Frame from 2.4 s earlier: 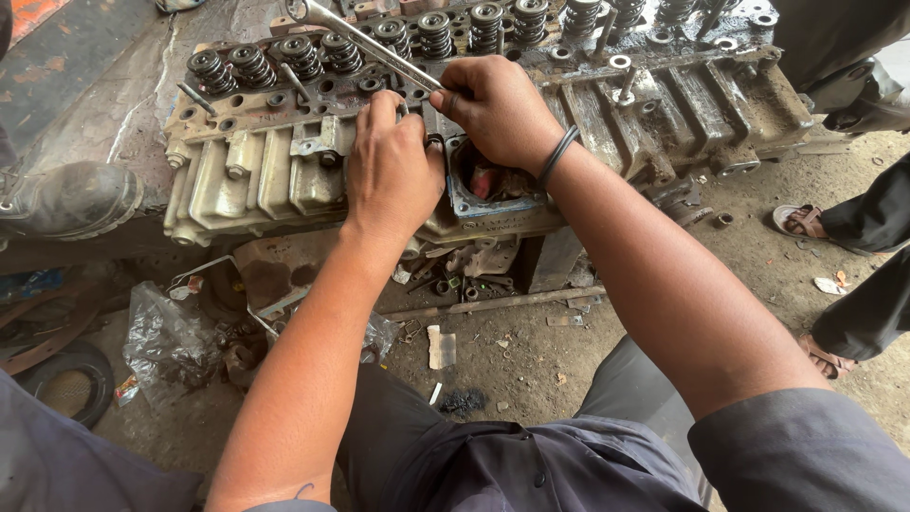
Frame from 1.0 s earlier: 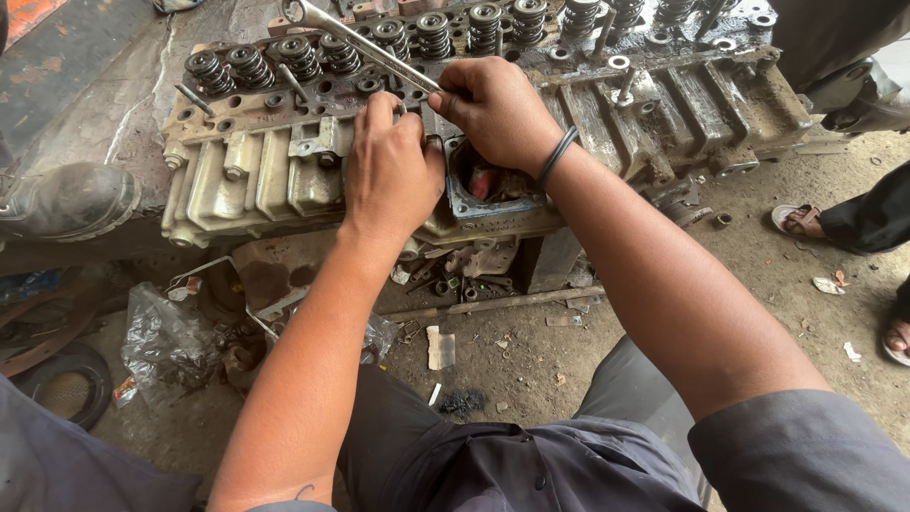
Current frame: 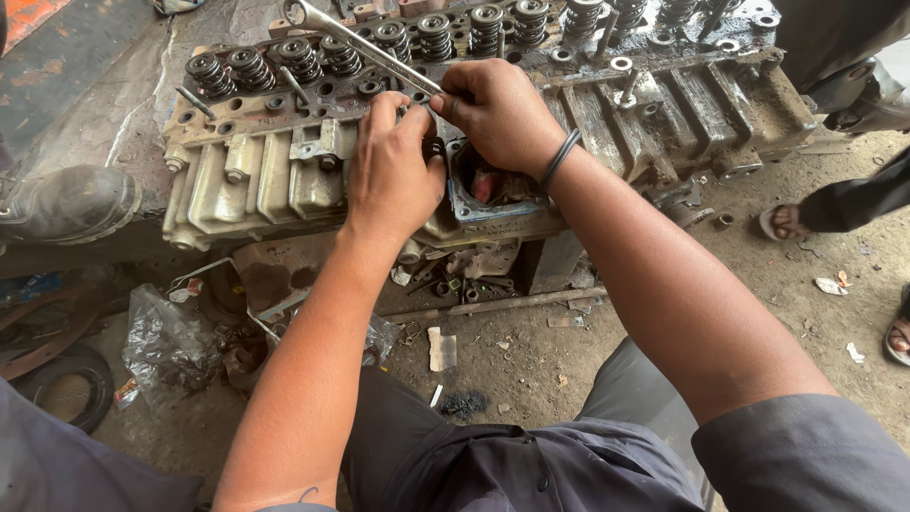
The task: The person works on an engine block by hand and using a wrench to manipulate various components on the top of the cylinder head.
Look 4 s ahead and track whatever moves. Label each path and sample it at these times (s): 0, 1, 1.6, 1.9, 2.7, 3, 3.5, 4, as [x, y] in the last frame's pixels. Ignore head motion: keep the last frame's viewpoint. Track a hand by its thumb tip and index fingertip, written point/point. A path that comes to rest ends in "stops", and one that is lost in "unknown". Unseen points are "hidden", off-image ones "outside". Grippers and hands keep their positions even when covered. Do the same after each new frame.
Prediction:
steel ring wrench: [391, 63] [393, 62] [402, 49] [406, 42] [414, 36] [438, 22] [387, 45] [382, 50]
dark steel bolt: [434, 148] [430, 157] [360, 117] hidden hidden hidden hidden hidden
dark steel bolt: [328, 162] [328, 162] [328, 162] [328, 162] [328, 162] [336, 161] [348, 160] hidden
left hand: [430, 161]/[422, 134] [430, 167]/[422, 152] [355, 156]/[339, 125] [332, 14]/[325, 6] outside [327, 134]/[319, 106] [351, 177]/[353, 132] [343, 175]/[339, 134]
right hand: [431, 101]/[445, 104] [432, 101]/[448, 104] [438, 92]/[453, 99] [443, 87]/[459, 94] [452, 84]/[467, 94] [459, 68]/[466, 78] [368, 105]/[370, 103] [354, 124]/[363, 123]

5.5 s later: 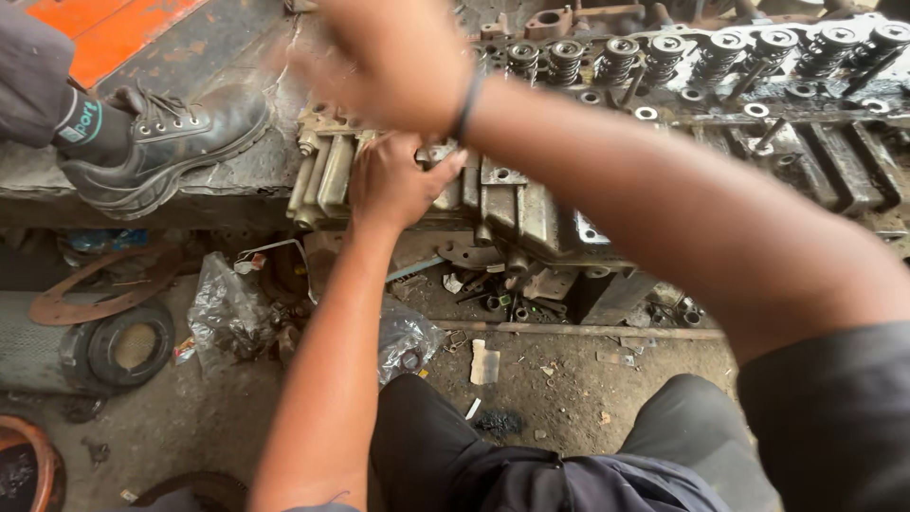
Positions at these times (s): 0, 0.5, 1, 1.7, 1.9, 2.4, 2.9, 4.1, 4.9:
steel ring wrench: hidden [438, 93] [462, 89] [446, 76] [456, 79] [425, 82] [391, 85] hidden [358, 140]
left hand: [463, 162]/[437, 145] [467, 176]/[452, 150] [470, 172]/[444, 143] [463, 152]/[433, 146] [470, 155]/[435, 146] [448, 147]/[423, 138] [379, 31]/[362, 39] [479, 34]/[471, 42] [298, 100]/[318, 116]

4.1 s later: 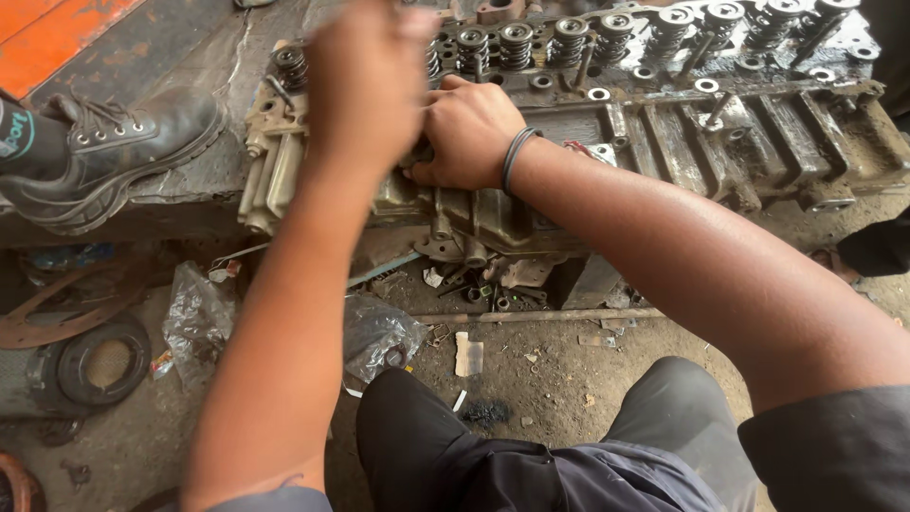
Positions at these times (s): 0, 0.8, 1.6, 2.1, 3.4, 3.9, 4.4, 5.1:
steel ring wrench: hidden [310, 138] [341, 91] [304, 99] [378, 66] [362, 93] [370, 105] [373, 109]
left hand: [419, 21]/[412, 29] [243, 100]/[267, 116] [306, 7]/[319, 25] [263, 39]/[276, 55] [411, 164]/[395, 157] [406, 164]/[390, 161] stops
right hand: [412, 169]/[430, 134] [409, 176]/[440, 136] [415, 171]/[442, 142] [411, 176]/[439, 139] [404, 112]/[442, 125] [408, 129]/[436, 129] [411, 136]/[441, 133] [411, 137]/[441, 137]

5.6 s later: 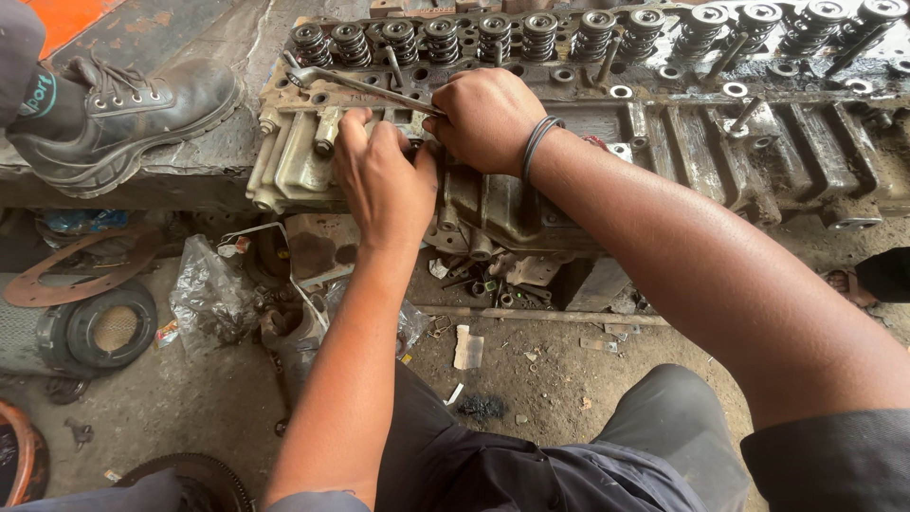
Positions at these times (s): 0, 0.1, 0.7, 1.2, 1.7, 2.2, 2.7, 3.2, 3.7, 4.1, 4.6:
left hand: [421, 149]/[399, 151] [413, 146]/[398, 147] [408, 140]/[399, 147] [414, 147]/[400, 147] [419, 148]/[399, 146] [418, 151]/[399, 150] [417, 151]/[398, 150] [417, 148]/[395, 149] [417, 155]/[396, 158] [410, 145]/[397, 152] [395, 150]/[391, 148]

